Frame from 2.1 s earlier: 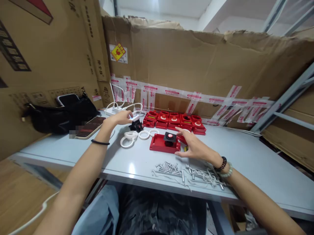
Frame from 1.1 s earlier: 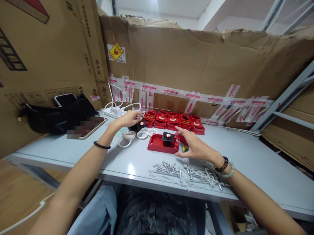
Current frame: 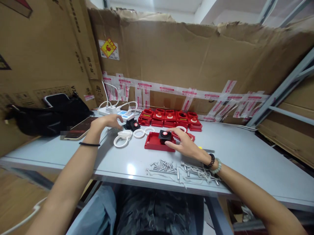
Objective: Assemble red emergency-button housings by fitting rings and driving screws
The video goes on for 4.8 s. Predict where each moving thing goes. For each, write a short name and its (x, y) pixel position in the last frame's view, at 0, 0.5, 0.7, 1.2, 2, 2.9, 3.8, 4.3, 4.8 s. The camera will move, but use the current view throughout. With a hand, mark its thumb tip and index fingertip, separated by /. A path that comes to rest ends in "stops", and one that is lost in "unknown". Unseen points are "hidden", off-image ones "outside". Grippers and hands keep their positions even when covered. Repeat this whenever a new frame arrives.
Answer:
red housing cover with white ring: (184, 133) (184, 133) (184, 133) (184, 133) (184, 133) (184, 133) (182, 134) (185, 121) (183, 123)
red housing base: (159, 144) (159, 144) (159, 144) (160, 145) (160, 145) (161, 149) (162, 151) stops
left hand: (122, 129)/(122, 123) (125, 118)/(126, 111) (148, 120)/(150, 115) (165, 136)/(170, 129) (166, 137)/(170, 129) (161, 140)/(161, 132) (155, 124)/(156, 125) (158, 126)/(161, 123) (180, 145)/(181, 122)
right hand: (167, 143)/(165, 132) (167, 142)/(167, 129) (169, 145)/(169, 128) (169, 149)/(168, 129) (169, 149)/(168, 130) (173, 153)/(171, 130) (185, 136)/(186, 125) (183, 129)/(187, 114) (187, 126)/(187, 114)

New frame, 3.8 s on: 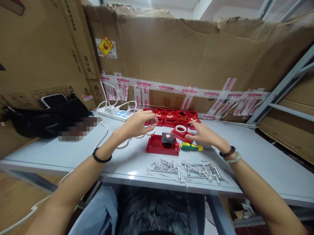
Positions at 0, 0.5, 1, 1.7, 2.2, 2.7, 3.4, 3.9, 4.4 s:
red housing cover with white ring: (183, 133) (185, 120) (184, 123) (170, 125) (164, 138) (164, 138) (164, 139) stops
left hand: (155, 124)/(156, 124) (158, 125)/(161, 123) (181, 145)/(181, 121) (162, 126)/(161, 111) (164, 148)/(170, 129) (164, 150)/(170, 130) (164, 150)/(172, 131) (164, 151)/(171, 133) (165, 154)/(170, 134)
right hand: (186, 135)/(187, 124) (183, 128)/(187, 113) (187, 125)/(187, 113) (175, 137)/(177, 118) (172, 147)/(166, 133) (172, 147)/(168, 139) stops

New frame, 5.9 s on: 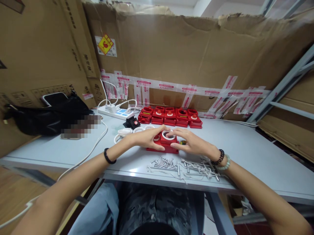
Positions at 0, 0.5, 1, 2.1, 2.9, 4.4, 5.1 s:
green and yellow screwdriver: (184, 142) (184, 142) (184, 142) (189, 131) (193, 128) (202, 116) (200, 117)
small silver screw: hidden hidden hidden hidden (172, 158) (176, 132) (176, 132)
right hand: (173, 146)/(167, 138) (175, 144)/(169, 129) (190, 149)/(187, 137) (183, 129)/(187, 129) (187, 125)/(191, 125) (199, 112)/(203, 113) (196, 113)/(200, 115)

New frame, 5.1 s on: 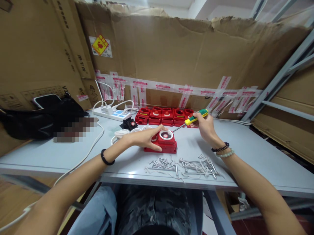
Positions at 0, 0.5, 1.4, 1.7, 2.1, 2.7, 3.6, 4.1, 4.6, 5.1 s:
green and yellow screwdriver: (196, 117) (192, 116) (177, 112) (177, 112) (176, 112) (177, 112) (177, 112) (179, 112) (177, 113) (176, 112)
right hand: (192, 113)/(196, 115) (188, 112)/(193, 113) (174, 105)/(171, 103) (175, 107)/(170, 99) (171, 106)/(170, 104) (174, 102)/(173, 102) (172, 102)/(175, 105) (178, 110)/(171, 102) (172, 104)/(180, 106) (175, 112)/(169, 108)

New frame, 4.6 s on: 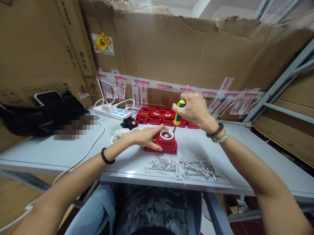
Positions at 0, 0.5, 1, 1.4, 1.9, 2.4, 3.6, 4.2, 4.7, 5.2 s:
green and yellow screwdriver: (179, 113) (178, 112) (179, 112) (179, 111) (189, 129) (186, 132) (202, 122) (197, 123) (197, 124) (198, 126)
small silver screw: hidden hidden hidden hidden hidden (172, 157) (175, 145) stops
right hand: (174, 104)/(182, 106) (177, 112)/(171, 107) (174, 106)/(181, 108) (176, 101)/(181, 106) (185, 123)/(188, 126) (181, 125)/(185, 128) (201, 111)/(203, 116) (194, 114)/(197, 118) (195, 115)/(198, 121) (195, 117)/(198, 122)

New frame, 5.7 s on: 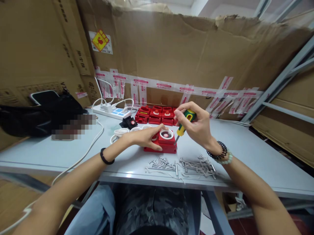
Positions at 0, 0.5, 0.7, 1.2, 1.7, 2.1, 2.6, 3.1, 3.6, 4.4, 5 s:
right hand: (176, 112)/(177, 113) (178, 116)/(178, 111) (180, 115)/(173, 104) (178, 115)/(176, 109) (177, 116)/(176, 106) (180, 117)/(176, 104) (179, 117)/(174, 110) (177, 112)/(178, 111) (181, 109)/(185, 114) (174, 118)/(174, 114) (176, 117)/(180, 115)

